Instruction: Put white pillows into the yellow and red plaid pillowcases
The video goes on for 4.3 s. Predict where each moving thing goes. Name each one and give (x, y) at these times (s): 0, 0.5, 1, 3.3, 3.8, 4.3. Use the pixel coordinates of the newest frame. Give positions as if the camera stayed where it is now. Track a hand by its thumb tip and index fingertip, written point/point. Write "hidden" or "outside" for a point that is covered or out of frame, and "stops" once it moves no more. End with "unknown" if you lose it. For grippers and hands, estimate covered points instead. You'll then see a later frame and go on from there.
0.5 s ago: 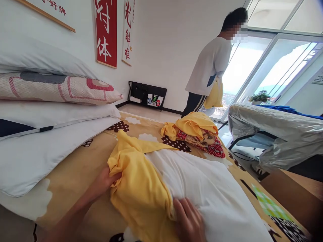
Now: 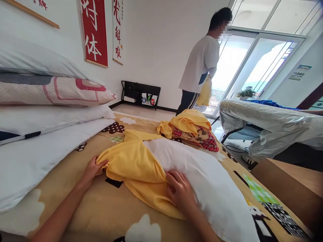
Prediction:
yellow pillowcase: (135, 168) (132, 165) (137, 169) (129, 169) (142, 168) (140, 171)
left hand: (110, 158)/(106, 155) (96, 159)/(88, 155) (129, 181)/(124, 184) (147, 174)/(147, 179) (191, 189)/(189, 193) (121, 173)/(118, 177)
right hand: (171, 184)/(164, 175) (168, 204)/(161, 193) (178, 202)/(171, 196) (150, 182)/(150, 181) unknown

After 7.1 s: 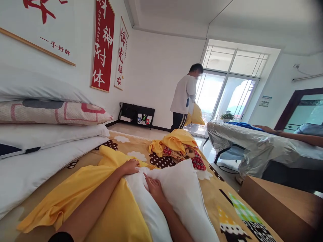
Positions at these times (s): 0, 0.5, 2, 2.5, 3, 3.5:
yellow pillowcase: (106, 198) (95, 186) (107, 169) (109, 167) (103, 168) (103, 168)
white pillow: (174, 198) (170, 200) (151, 205) (150, 192) (149, 180) (153, 183)
left hand: (136, 167)/(139, 163) (147, 161)/(144, 159) (149, 179)/(152, 179) (150, 178)/(148, 183) (142, 160)/(143, 156) (138, 212)/(143, 181)
right hand: (143, 185)/(142, 173) (137, 194)/(134, 182) (154, 189)/(150, 184) unknown

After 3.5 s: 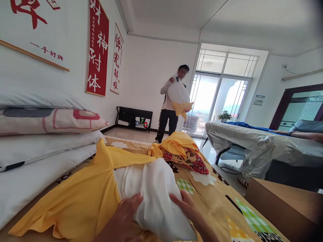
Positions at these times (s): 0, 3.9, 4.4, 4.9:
yellow pillowcase: (93, 188) hidden (150, 170) (148, 160)
white pillow: (154, 198) (159, 228) (158, 212) (152, 199)
right hand: (171, 192)/(170, 193) (192, 227)/(179, 220) unknown

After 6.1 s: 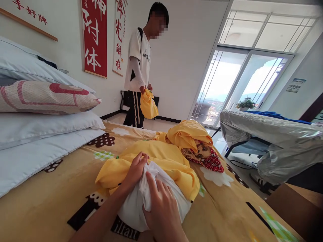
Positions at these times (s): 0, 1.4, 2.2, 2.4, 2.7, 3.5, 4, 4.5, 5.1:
yellow pillowcase: (150, 156) (152, 168) (136, 153) (139, 152) (138, 154) (145, 149) (139, 155) (132, 162) (128, 168)
white pillow: (144, 198) hidden (177, 190) (173, 208) (173, 206) (170, 206) (168, 206) (159, 215) (135, 219)
left hand: (149, 155)/(148, 160) (141, 184)/(146, 178) (149, 169)/(149, 176) (148, 164)/(145, 174) (149, 165)/(146, 176) (139, 163)/(136, 170) (147, 167)/(147, 169) (146, 174)/(154, 170) (148, 174)/(153, 175)

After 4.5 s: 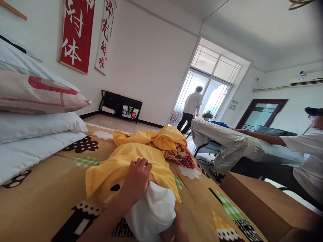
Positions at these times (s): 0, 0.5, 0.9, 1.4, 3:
yellow pillowcase: (129, 165) (123, 171) (139, 177) (206, 162) (217, 175)
white pillow: (153, 210) (132, 218) (162, 214) (195, 203) (179, 174)
left hand: (143, 175)/(149, 170) (143, 175)/(147, 175) (177, 179)/(175, 180) (153, 162)/(150, 167) (213, 146)/(198, 157)
right hand: (164, 223)/(168, 203) (137, 225)/(133, 204) (166, 203)/(165, 191) (183, 191)/(177, 179) (145, 170)/(144, 164)

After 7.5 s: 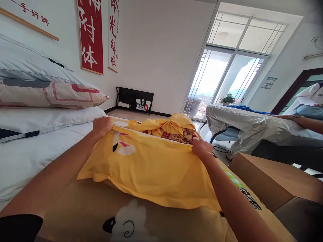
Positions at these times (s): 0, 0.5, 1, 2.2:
yellow pillowcase: (151, 168) (152, 174) (149, 181) (152, 178)
left hand: (111, 127)/(111, 126) (116, 140)/(113, 139) unknown

